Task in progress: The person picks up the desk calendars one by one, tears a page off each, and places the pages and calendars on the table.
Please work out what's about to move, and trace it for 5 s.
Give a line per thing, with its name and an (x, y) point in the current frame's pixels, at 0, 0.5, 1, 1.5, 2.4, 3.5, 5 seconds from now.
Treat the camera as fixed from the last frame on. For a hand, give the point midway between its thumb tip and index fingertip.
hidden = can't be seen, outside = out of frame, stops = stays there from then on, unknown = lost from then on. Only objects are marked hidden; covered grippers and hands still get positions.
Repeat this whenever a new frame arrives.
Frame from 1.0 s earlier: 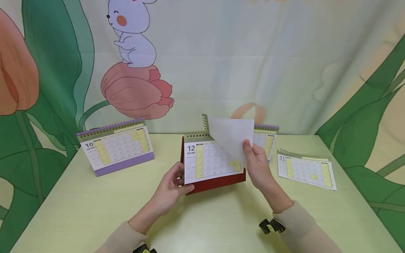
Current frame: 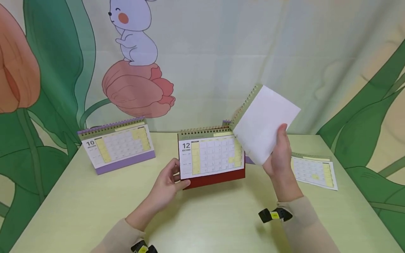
desk calendar with red base: (212, 157) (207, 162) (202, 159) (196, 156) stops
November calendar page: (265, 124) (276, 124) (270, 125) (304, 110) (293, 129) (311, 148) (302, 155)
left hand: (187, 170) (178, 172) (175, 169) (171, 166) stops
right hand: (265, 121) (278, 117) (270, 119) (299, 111) (292, 124) (312, 142) (293, 153)

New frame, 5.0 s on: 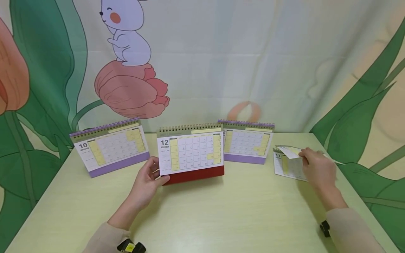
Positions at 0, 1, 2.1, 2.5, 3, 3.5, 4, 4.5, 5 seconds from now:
desk calendar with red base: (191, 153) (187, 152) (182, 142) stops
November calendar page: (296, 153) (303, 162) (303, 169) stops
left hand: (167, 166) (164, 166) (162, 154) (163, 152) (161, 150) (163, 148) (162, 149) (159, 151) (151, 155)
right hand: (287, 151) (277, 169) (257, 171) (249, 174) (245, 175) (242, 175) (241, 175) (239, 174) (237, 172)

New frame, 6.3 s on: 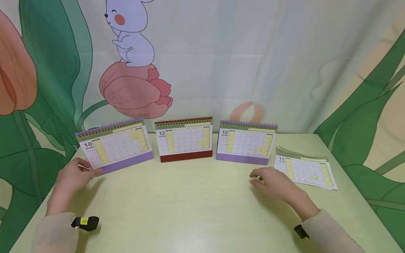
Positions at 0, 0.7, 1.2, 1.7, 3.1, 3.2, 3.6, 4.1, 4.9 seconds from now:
desk calendar with purple base: (116, 147) (117, 148) (117, 148) (116, 145) (113, 143) (111, 142) (109, 140) (117, 139) (167, 151)
October calendar page: (115, 143) (116, 145) (115, 144) (115, 140) (112, 138) (110, 137) (107, 135) (115, 134) (166, 146)
left hand: (103, 165) (111, 163) (111, 162) (110, 159) (100, 158) (99, 158) (95, 157) (101, 158) (141, 165)
right hand: (241, 174) (241, 174) (242, 175) (241, 175) (241, 173) (241, 172) (235, 167) (224, 165) (203, 165)

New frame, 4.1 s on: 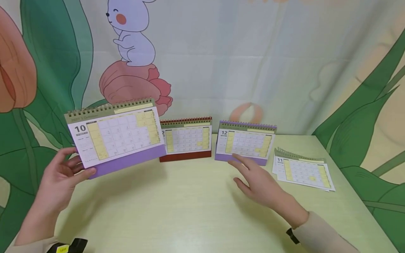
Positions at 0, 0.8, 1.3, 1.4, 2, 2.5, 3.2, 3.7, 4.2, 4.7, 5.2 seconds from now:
desk calendar with purple base: (117, 138) (166, 151) (186, 156) (190, 156) (203, 162) (204, 162) (204, 162) (206, 162) (202, 172) (200, 170) (203, 163)
October calendar page: (115, 133) (166, 146) (186, 150) (191, 150) (207, 152) (209, 153) (210, 151) (212, 150) (212, 148) (210, 146) (211, 145)
left hand: (100, 156) (140, 164) (161, 168) (165, 168) (178, 168) (180, 168) (181, 168) (184, 168) (184, 167) (183, 167) (180, 167)
right hand: (224, 165) (203, 165) (191, 166) (189, 167) (190, 165) (193, 163) (197, 161) (200, 161) (198, 155) (198, 154) (206, 148)

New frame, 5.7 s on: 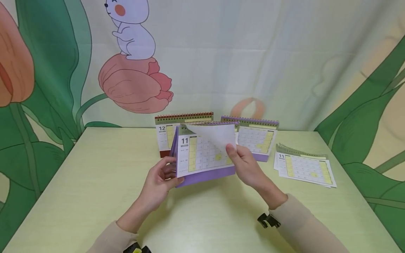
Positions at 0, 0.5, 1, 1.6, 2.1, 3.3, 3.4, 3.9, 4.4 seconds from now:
desk calendar with purple base: (204, 159) (204, 157) (204, 157) (205, 156) (205, 153) (201, 150) (201, 150) (195, 150) (197, 152)
October calendar page: (216, 136) (222, 136) (226, 137) (229, 138) (234, 128) (263, 114) (263, 114) (268, 115) (269, 118)
left hand: (180, 166) (180, 168) (181, 169) (182, 167) (181, 166) (174, 161) (174, 161) (167, 159) (167, 162)
right hand: (215, 142) (220, 140) (224, 138) (229, 138) (234, 130) (264, 112) (265, 112) (274, 112) (275, 114)

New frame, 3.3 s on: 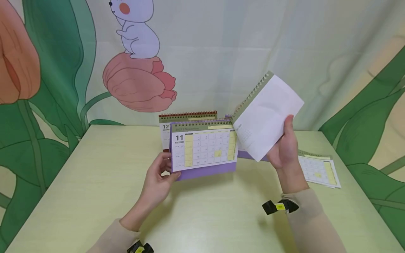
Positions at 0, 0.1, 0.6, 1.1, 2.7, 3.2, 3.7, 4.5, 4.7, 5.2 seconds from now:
desk calendar with purple base: (204, 150) (204, 150) (198, 150) (200, 153) (197, 154) (195, 153) stops
October calendar page: (267, 115) (268, 116) (272, 117) (273, 119) hidden hidden (297, 136) (300, 141) (303, 141) (321, 141)
left hand: (177, 160) (176, 160) (170, 159) (170, 162) stops
right hand: (269, 113) (270, 113) (279, 113) (280, 115) unknown

